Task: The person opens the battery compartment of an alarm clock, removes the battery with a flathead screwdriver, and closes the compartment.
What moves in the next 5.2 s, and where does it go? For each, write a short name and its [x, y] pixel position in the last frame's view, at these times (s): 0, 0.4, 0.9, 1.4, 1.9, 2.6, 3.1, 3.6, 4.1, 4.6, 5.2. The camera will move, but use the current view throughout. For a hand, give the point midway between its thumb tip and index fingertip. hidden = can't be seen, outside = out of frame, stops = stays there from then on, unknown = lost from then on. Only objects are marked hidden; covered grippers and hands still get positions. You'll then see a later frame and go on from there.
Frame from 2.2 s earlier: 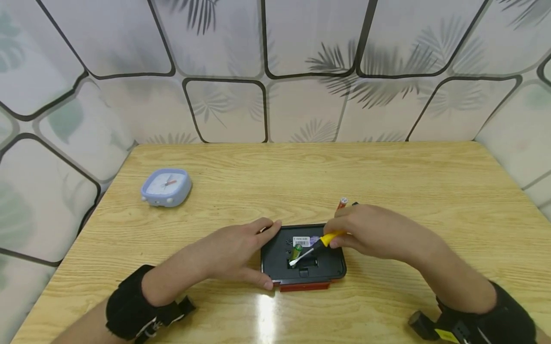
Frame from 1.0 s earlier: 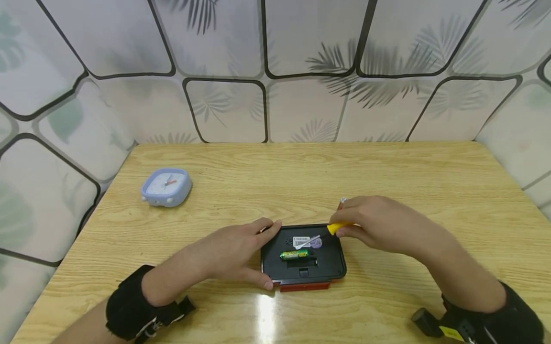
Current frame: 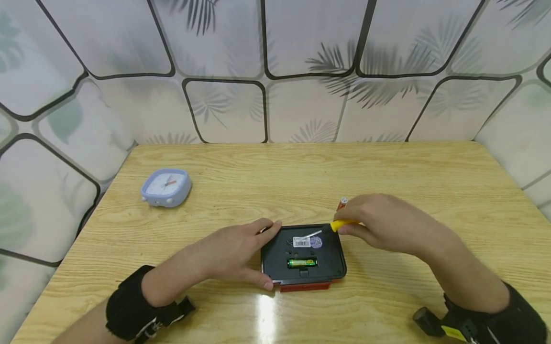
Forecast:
yellow-handled flathead screwdriver: [333, 226] [339, 208] [362, 184] [375, 195] [376, 204] stops
right hand: [338, 230] [344, 215] [367, 195] [375, 207] [377, 211] [370, 203] [357, 198] [321, 237] [292, 269] [296, 271] [304, 269]

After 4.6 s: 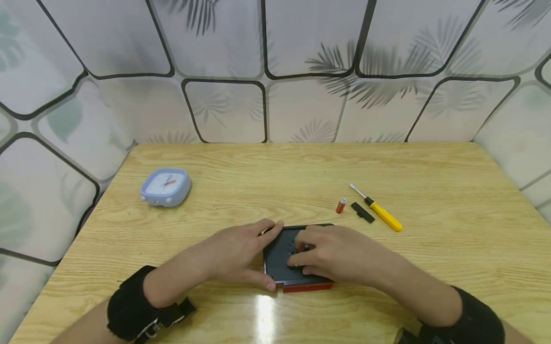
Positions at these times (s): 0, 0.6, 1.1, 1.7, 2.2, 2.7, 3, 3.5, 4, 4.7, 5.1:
green battery: hidden hidden hidden [337, 208] [344, 213] [350, 217] [348, 217] [347, 213] stops
right hand: [295, 271] [304, 269] [312, 265] [330, 215] [345, 213] [350, 213] [348, 212] [347, 209] [359, 204] [361, 222] [367, 219]

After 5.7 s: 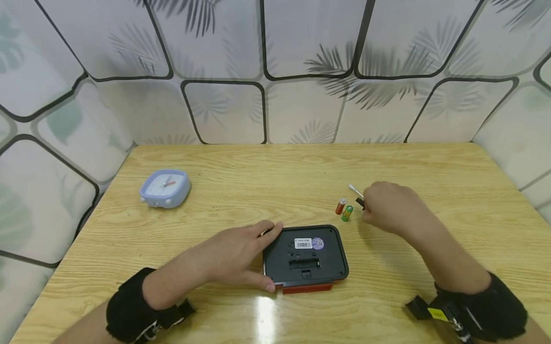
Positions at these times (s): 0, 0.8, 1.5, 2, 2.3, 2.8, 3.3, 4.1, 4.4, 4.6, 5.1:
red alarm clock with black back: [306, 258] [305, 257] [305, 256] [305, 256] [305, 256] [306, 257] [305, 254] [302, 253] [298, 250] [295, 247] [281, 239]
black battery compartment cover: [363, 204] [333, 204] [304, 257] [303, 261] [304, 263] [303, 263] [303, 261] [301, 259] [299, 256] [297, 251] [290, 248]
right hand: [375, 216] [332, 213] [308, 265] [309, 267] [309, 269] [308, 272] [309, 271] [304, 269] [300, 270] stops

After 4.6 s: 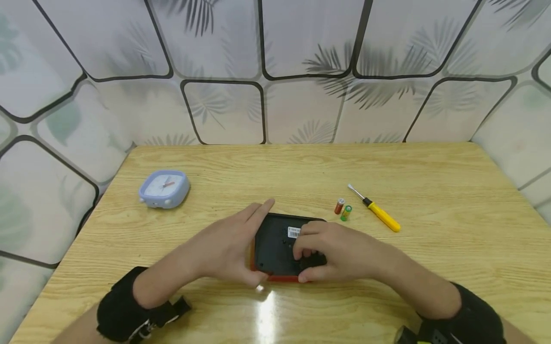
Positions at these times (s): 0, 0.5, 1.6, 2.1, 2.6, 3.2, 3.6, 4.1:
red alarm clock with black back: [293, 248] [280, 240] [280, 247] [280, 238] [268, 223] [262, 219] [253, 207] [239, 196]
left hand: [273, 237] [271, 224] [275, 237] [277, 236] [265, 220] [261, 216] [251, 204] [238, 192]
right hand: [298, 271] [298, 274] [281, 251] [288, 243] [289, 232] [290, 236] [292, 251] [295, 246]

